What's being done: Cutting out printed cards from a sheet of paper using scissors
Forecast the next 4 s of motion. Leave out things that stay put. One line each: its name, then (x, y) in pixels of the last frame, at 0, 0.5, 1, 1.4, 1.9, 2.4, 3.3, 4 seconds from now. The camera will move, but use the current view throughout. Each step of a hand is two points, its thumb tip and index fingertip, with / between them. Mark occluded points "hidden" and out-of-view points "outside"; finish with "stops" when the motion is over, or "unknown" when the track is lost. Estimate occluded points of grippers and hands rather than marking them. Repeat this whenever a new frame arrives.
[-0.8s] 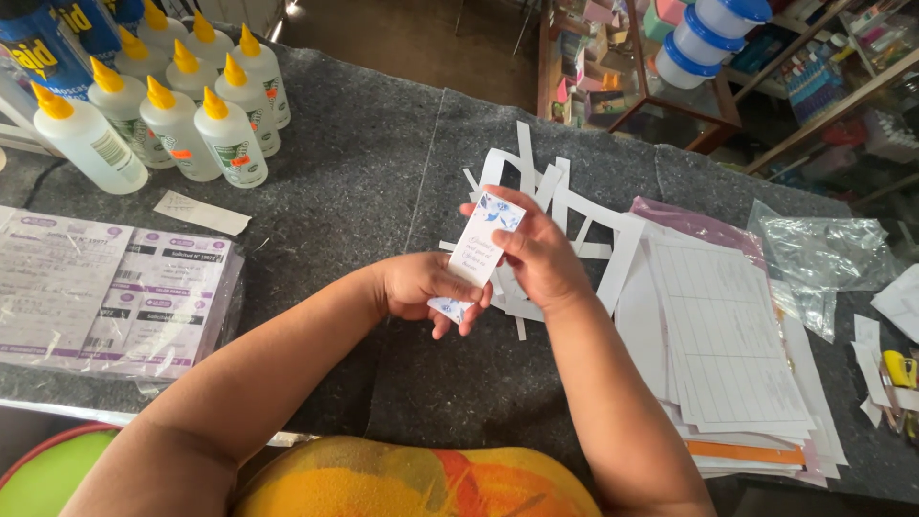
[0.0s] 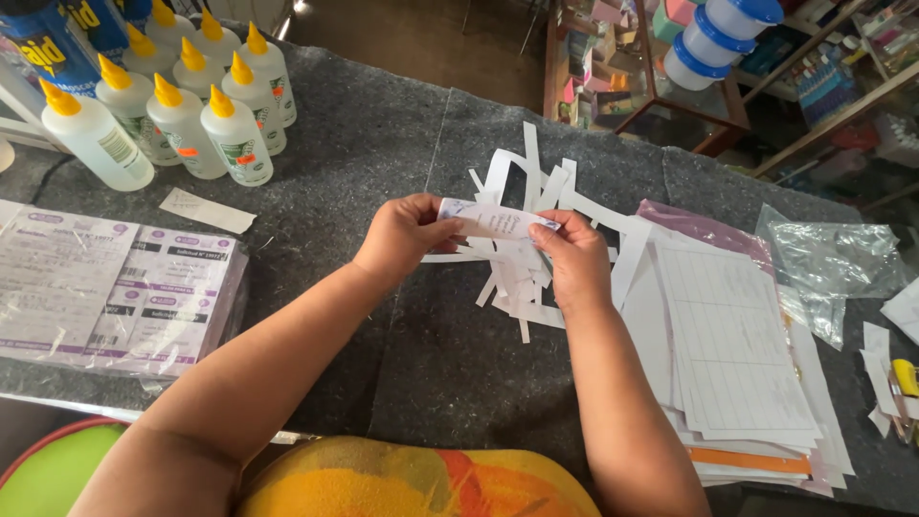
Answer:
stack of floral printed cards: (498, 223) (493, 220) (434, 223) (454, 242) (472, 244) (470, 243) (470, 243) (436, 256)
left hand: (462, 225)/(458, 216) (475, 231)/(472, 200) (458, 206)/(473, 205) (482, 251)/(479, 256) (487, 273)/(485, 285) (484, 277)/(479, 278) (472, 262)/(475, 281) (406, 224)/(418, 224)
right hand: (531, 228)/(541, 214) (526, 230)/(532, 220) (466, 257)/(469, 248) (475, 271)/(490, 232) (482, 255)/(497, 199) (475, 253)/(485, 206) (540, 236)/(545, 210) (481, 280)/(479, 274)

